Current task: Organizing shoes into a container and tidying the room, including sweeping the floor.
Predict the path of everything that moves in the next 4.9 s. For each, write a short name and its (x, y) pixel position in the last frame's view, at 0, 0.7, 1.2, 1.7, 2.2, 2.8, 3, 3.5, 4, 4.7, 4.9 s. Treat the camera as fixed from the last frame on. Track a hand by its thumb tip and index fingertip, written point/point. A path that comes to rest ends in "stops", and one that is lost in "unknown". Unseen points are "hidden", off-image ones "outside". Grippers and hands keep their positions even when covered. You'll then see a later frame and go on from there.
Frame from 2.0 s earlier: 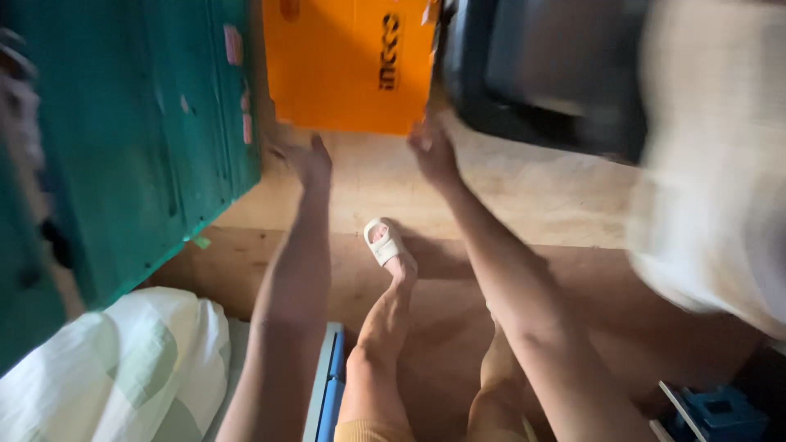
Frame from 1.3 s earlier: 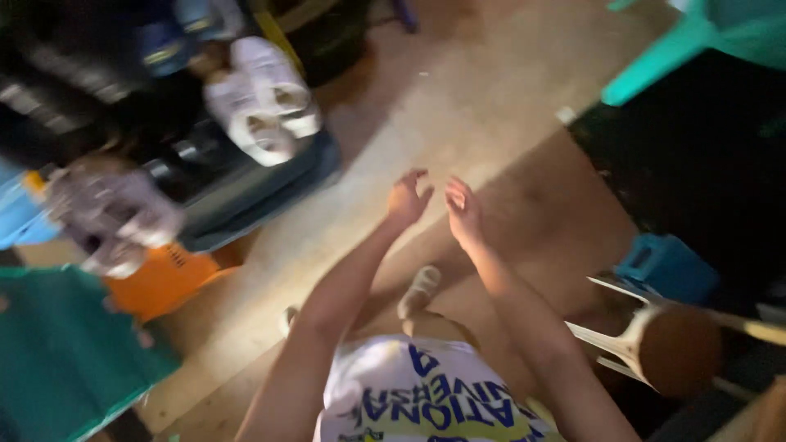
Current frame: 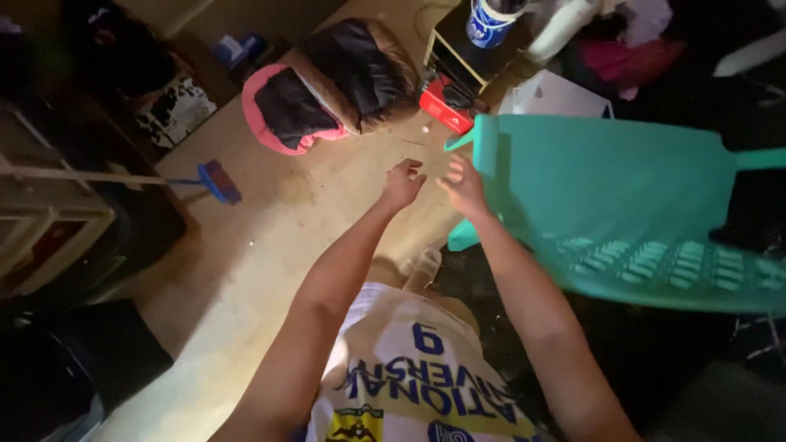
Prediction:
red portable machine with black handle: (450, 103) (461, 90) (468, 102) (401, 77) (297, 201) outside outside outside outside outside outside
left hand: (425, 176)/(419, 162) (473, 102)/(474, 104) (481, 108)/(470, 115) (404, 73)/(390, 79) (308, 198)/(282, 191) outside outside outside outside outside outside
right hand: (437, 179)/(453, 151) (479, 106)/(477, 97) (486, 117)/(487, 110) (438, 71)/(434, 43) (319, 195)/(285, 181) outside outside outside outside outside outside

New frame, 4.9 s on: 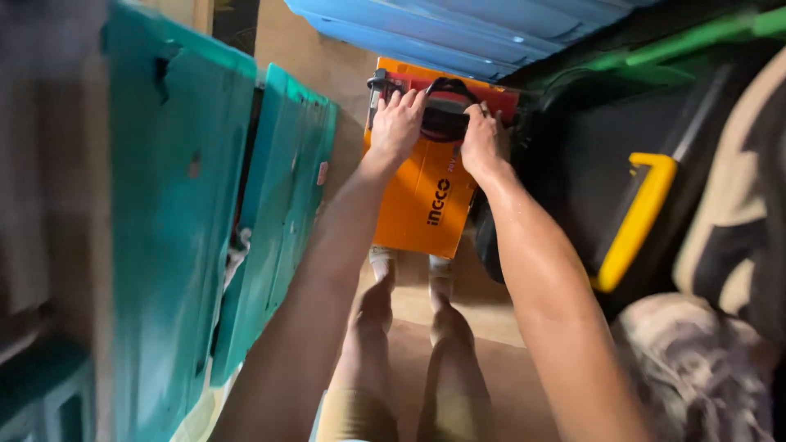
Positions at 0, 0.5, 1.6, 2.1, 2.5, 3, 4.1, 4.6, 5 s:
red portable machine with black handle: (442, 107) (452, 96) (448, 134) stops
left hand: (416, 110)/(419, 94) (410, 126)/(417, 80) outside outside outside outside outside outside outside
right hand: (475, 132)/(468, 111) (471, 129)/(489, 86) outside outside outside outside outside outside outside

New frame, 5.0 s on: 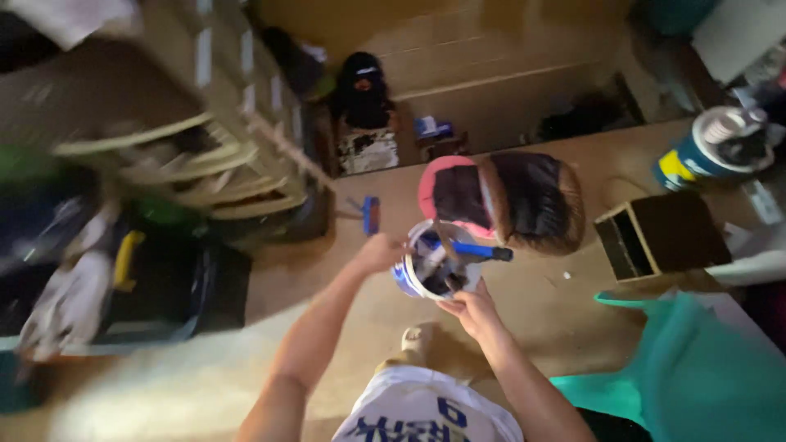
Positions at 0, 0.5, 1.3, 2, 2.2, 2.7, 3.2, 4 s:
small white and blue bucket of tools: (437, 260) (229, 397) outside outside outside (28, 308) (29, 300) hidden
left hand: (408, 252)/(407, 244) (247, 421)/(218, 392) outside outside outside (35, 328)/(36, 322) (48, 354)/(53, 352) outside
right hand: (455, 298)/(465, 265) (283, 402)/(294, 356) outside outside outside/(1, 360) (46, 325)/(66, 312) (63, 371)/(80, 357) outside

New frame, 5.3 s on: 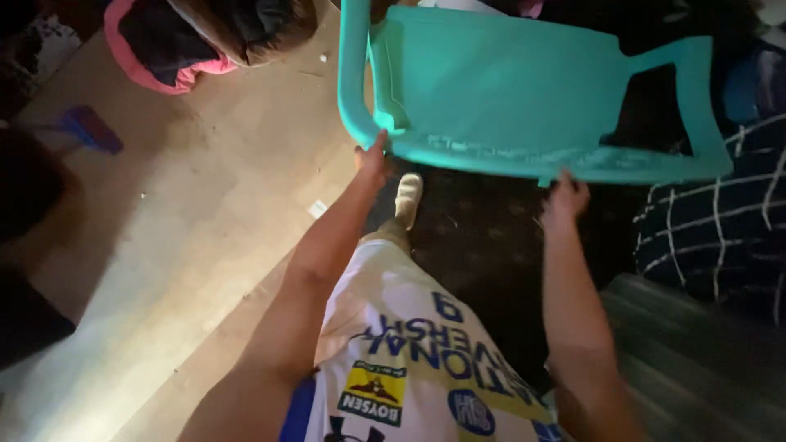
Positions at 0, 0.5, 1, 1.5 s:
teal plastic armchair: (510, 98) (458, 117) (142, 92) outside
left hand: (379, 134)/(369, 145) (337, 170)/(335, 167) (143, 83)/(146, 84) outside
right hand: (557, 172)/(568, 175) (553, 211)/(549, 210) unknown

